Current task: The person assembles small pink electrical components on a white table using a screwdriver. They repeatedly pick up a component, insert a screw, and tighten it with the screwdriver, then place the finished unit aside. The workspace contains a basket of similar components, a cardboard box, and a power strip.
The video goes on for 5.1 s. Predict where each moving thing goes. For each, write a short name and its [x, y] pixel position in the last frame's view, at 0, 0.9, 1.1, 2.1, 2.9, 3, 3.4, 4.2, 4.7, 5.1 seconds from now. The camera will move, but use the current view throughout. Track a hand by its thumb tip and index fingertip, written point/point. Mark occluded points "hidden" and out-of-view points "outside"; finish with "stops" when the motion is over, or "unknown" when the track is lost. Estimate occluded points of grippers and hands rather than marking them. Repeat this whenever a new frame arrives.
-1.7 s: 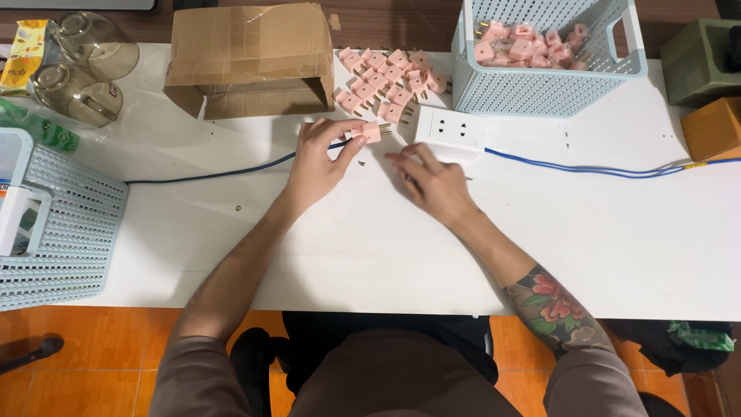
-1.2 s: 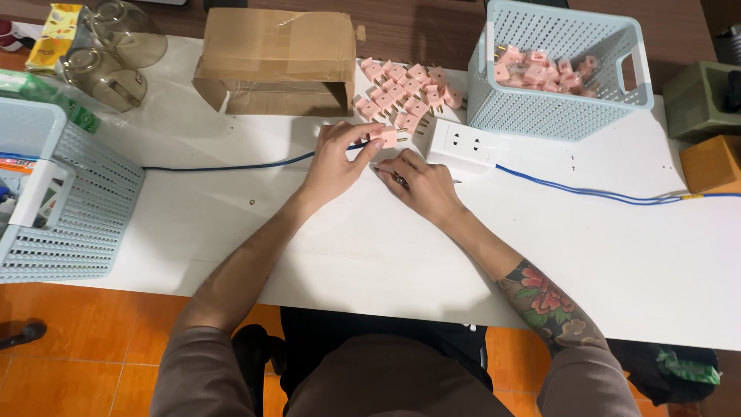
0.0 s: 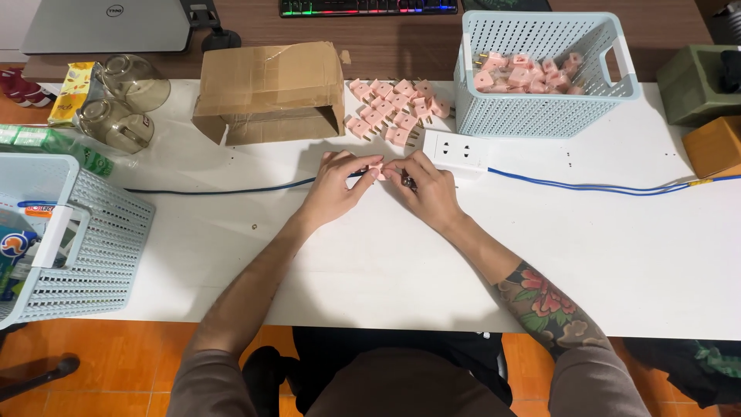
pink two-pin plug: [377, 169] [383, 168] [383, 169] [358, 147] [370, 167] [372, 170] [374, 167] [370, 158] stops
small screwdriver: [413, 182] [412, 181] [412, 180] [414, 182] [401, 187] [402, 187] [403, 184] [457, 178] [413, 178] [408, 186]
dark blue cable: [243, 190] [245, 191] [246, 191] [231, 199] [237, 191] [237, 192] [237, 191] [235, 194] [239, 190] [241, 192]
left hand: [378, 174]/[383, 159] [376, 175]/[382, 160] [376, 175]/[382, 161] [351, 151]/[356, 142] [372, 174]/[373, 168] [373, 176]/[377, 172] [372, 171]/[381, 167] [365, 161]/[369, 157] [366, 161]/[371, 153] [371, 163]/[374, 154]
right hand: [388, 173]/[389, 170] [382, 174]/[386, 163] [384, 175]/[388, 163] [391, 173]/[392, 168] [380, 178]/[378, 176] [378, 178]/[378, 177] [380, 175]/[381, 172] [432, 181]/[435, 170] [416, 186]/[417, 176] [407, 191]/[410, 185]

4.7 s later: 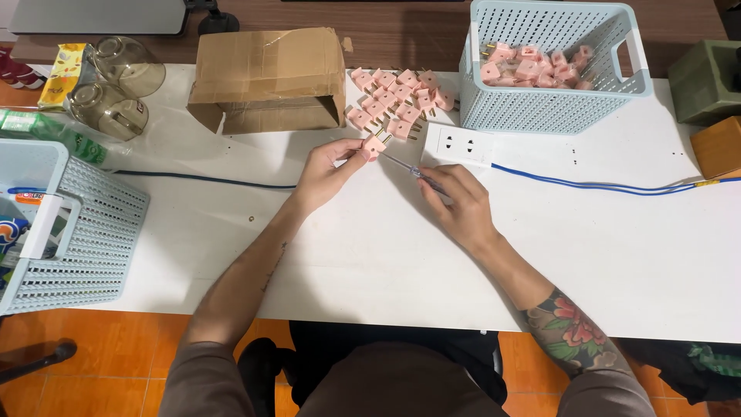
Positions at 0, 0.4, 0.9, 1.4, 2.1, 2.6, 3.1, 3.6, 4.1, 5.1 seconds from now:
pink two-pin plug: [373, 147] [377, 150] [376, 149] [383, 150] [383, 155] [382, 157] [385, 155] [384, 155] [386, 156] [379, 154]
dark blue cable: [237, 182] [239, 183] [238, 183] [237, 191] [238, 192] [238, 196] [240, 197] [243, 199] stops
left hand: [368, 153]/[373, 145] [373, 156]/[377, 147] [366, 151]/[370, 144] [377, 160]/[373, 147] [375, 166]/[376, 161] [377, 167]/[377, 163] [377, 165]/[379, 161] [376, 166]/[379, 161] [377, 166]/[380, 163] [372, 162]/[374, 158]

